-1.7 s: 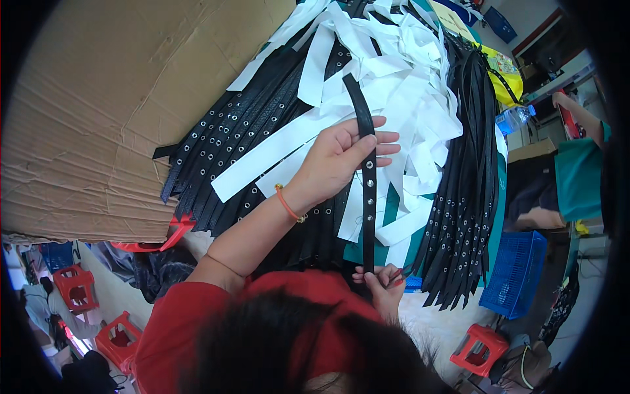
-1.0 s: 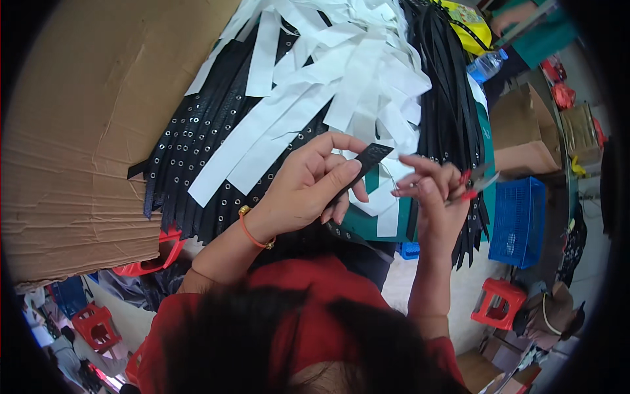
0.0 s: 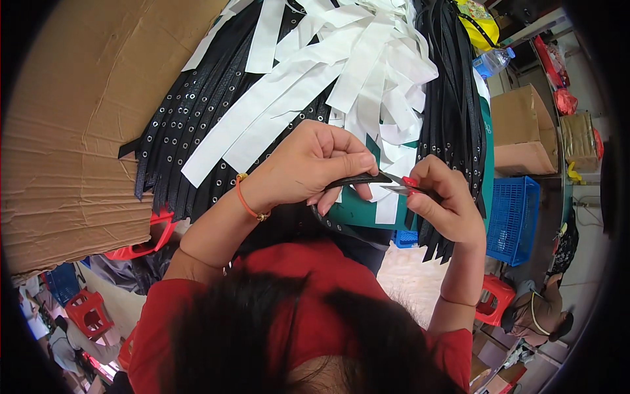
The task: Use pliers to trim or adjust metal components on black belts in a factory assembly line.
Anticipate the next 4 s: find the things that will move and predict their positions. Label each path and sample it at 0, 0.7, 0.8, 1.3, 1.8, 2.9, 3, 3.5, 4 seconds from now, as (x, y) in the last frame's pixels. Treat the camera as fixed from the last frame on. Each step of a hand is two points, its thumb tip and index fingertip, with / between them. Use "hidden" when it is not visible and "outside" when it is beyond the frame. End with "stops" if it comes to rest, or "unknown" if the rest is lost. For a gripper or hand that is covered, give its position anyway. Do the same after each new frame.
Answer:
black strap with metal eyelets: (349, 180) (350, 187) (349, 186) (349, 185) (355, 177) (386, 167) stops
red-handled thread snips: (411, 187) (400, 189) (399, 188) (395, 187) (425, 172) (438, 183) (432, 184) (427, 188) (421, 183)
left hand: (373, 156)/(371, 173) (379, 167)/(377, 185) (380, 166)/(378, 184) (378, 165)/(379, 183) (379, 149)/(386, 162) (393, 145)/(391, 148) (396, 148)/(394, 151) (392, 159)/(393, 143) (387, 156)/(388, 138)
right hand: (405, 202)/(419, 191) (403, 204)/(411, 189) (403, 202)/(409, 188) (393, 204)/(408, 186) (395, 169)/(403, 169) (428, 192)/(452, 190) (421, 193)/(447, 188) (414, 197)/(442, 195) (409, 191)/(436, 184)

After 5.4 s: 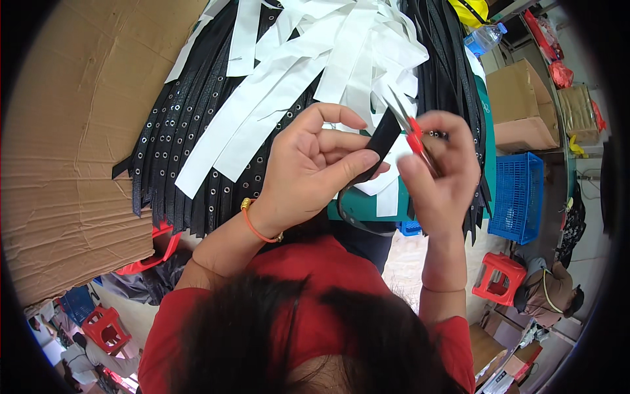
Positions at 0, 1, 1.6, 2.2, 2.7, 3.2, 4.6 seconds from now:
black strap with metal eyelets: (370, 165) (383, 154) (382, 144) (379, 147) (376, 150) (369, 179) (380, 173)
red-handled thread snips: (414, 136) (412, 171) (411, 167) (406, 163) (408, 163) (415, 177) (410, 146)
right hand: (400, 152)/(417, 142) (398, 176)/(423, 177) (394, 171)/(423, 172) (390, 170)/(416, 162) (395, 168)/(422, 163) (404, 194)/(431, 177) (394, 155)/(401, 158)

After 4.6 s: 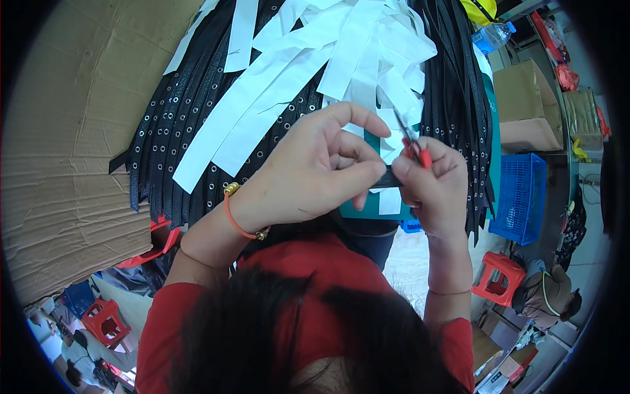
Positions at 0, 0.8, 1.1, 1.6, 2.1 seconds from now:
black strap with metal eyelets: (386, 178) (370, 169) (382, 158) (384, 149) (379, 141)
red-handled thread snips: (418, 150) (408, 168) (406, 170) (401, 170) (395, 164)
left hand: (382, 170)/(384, 138) (372, 163)/(378, 149) (377, 150)/(370, 125) (376, 141)/(371, 134) (368, 133)/(368, 136)
right hand: (401, 160)/(408, 162) (394, 180)/(422, 173) (394, 179)/(420, 176) (397, 180)/(421, 173) (389, 174)/(413, 167)

